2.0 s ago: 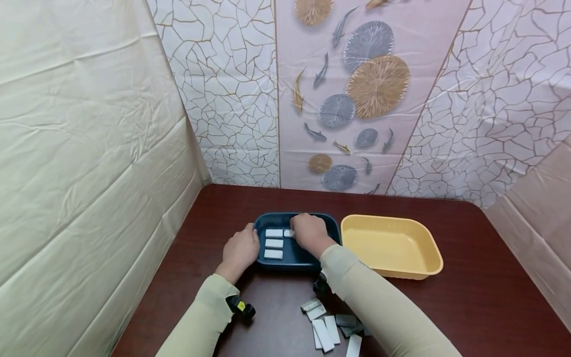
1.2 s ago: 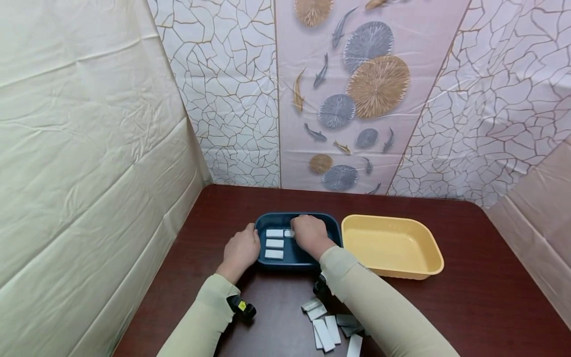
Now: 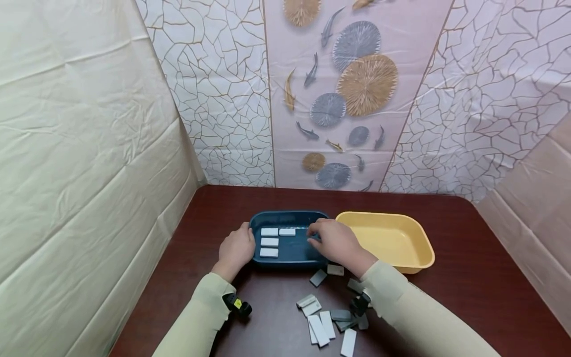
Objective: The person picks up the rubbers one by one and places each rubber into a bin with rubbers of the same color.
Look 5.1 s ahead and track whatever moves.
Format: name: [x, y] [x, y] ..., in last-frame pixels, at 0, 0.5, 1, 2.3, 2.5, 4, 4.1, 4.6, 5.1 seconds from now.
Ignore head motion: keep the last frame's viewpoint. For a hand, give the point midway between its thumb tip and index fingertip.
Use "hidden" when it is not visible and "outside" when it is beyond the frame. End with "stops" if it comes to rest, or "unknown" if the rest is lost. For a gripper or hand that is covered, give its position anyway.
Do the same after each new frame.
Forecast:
small off-white rubber: [335, 270] [335, 270] [335, 270] [332, 270] [332, 271] [313, 249] [310, 245] [293, 234] [286, 237]
right hand: [313, 239] [334, 248] [343, 266] [342, 270] [343, 271] [320, 252] [317, 248] [300, 236] [295, 236]

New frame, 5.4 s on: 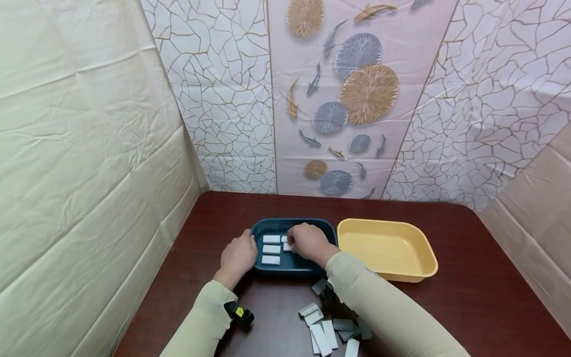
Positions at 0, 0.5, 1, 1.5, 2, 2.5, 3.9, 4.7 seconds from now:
long white rubber: [321, 339] [321, 339] [321, 339] [321, 339] [321, 339] [321, 339] [315, 333] [306, 258]
right hand: [296, 246] [294, 246] [293, 246] [296, 247] [307, 258] [322, 318] [322, 330] [314, 260]

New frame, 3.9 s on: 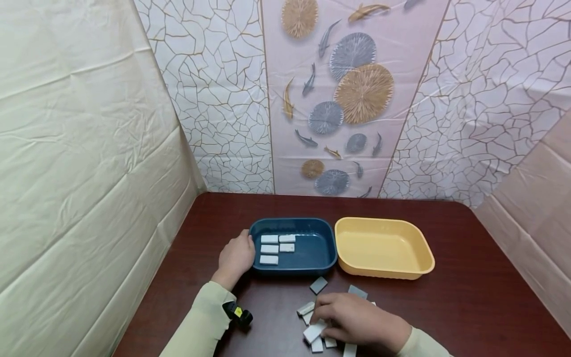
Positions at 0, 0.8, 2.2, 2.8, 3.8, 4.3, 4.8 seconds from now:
long white rubber: [314, 331] [304, 257] [287, 256] stops
right hand: [321, 328] [311, 259] [295, 255] [294, 256] [340, 263] [322, 333] [313, 336]

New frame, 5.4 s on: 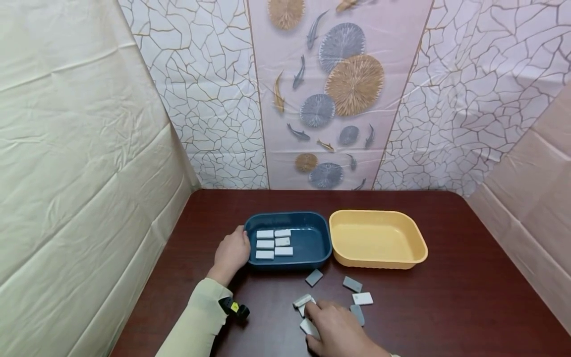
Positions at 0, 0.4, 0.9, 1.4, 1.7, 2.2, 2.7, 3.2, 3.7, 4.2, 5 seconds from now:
long white rubber: [309, 328] [312, 309] [308, 257] [287, 251] [281, 257] stops
right hand: [312, 328] [316, 306] [313, 257] [294, 248] [290, 254] [288, 256] [288, 256] [288, 257] [288, 255] [308, 252] [317, 309]

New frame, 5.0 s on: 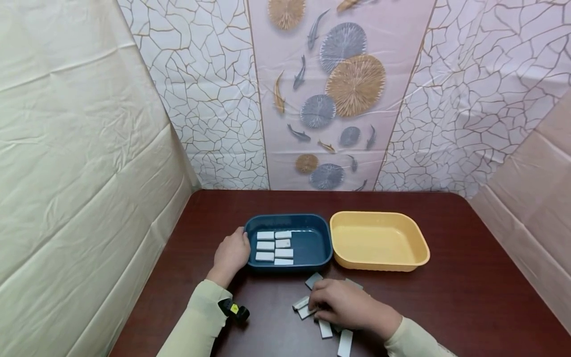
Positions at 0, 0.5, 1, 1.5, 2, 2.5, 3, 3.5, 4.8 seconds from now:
small white rubber: [305, 312] [306, 311] [307, 311] [311, 291] [311, 254] [306, 233] [297, 235] stops
right hand: [316, 312] [309, 312] [309, 312] [313, 292] [313, 257] [309, 235] [302, 235] stops

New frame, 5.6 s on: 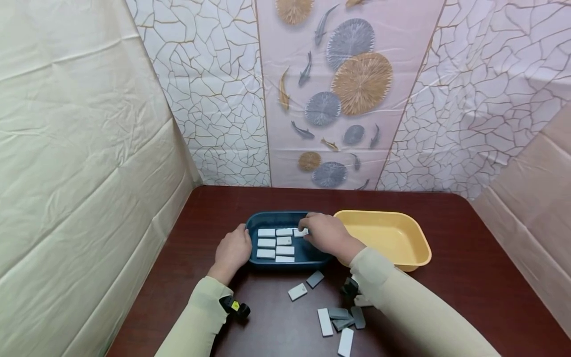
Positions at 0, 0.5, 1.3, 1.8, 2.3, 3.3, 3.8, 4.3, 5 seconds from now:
small white rubber: [297, 292] [297, 292] [297, 292] [297, 292] [297, 292] [306, 267] [309, 244] [305, 239] [300, 241]
right hand: [307, 235] [313, 247] [307, 285] [302, 291] [301, 292] [312, 269] [314, 246] [311, 240] [305, 241]

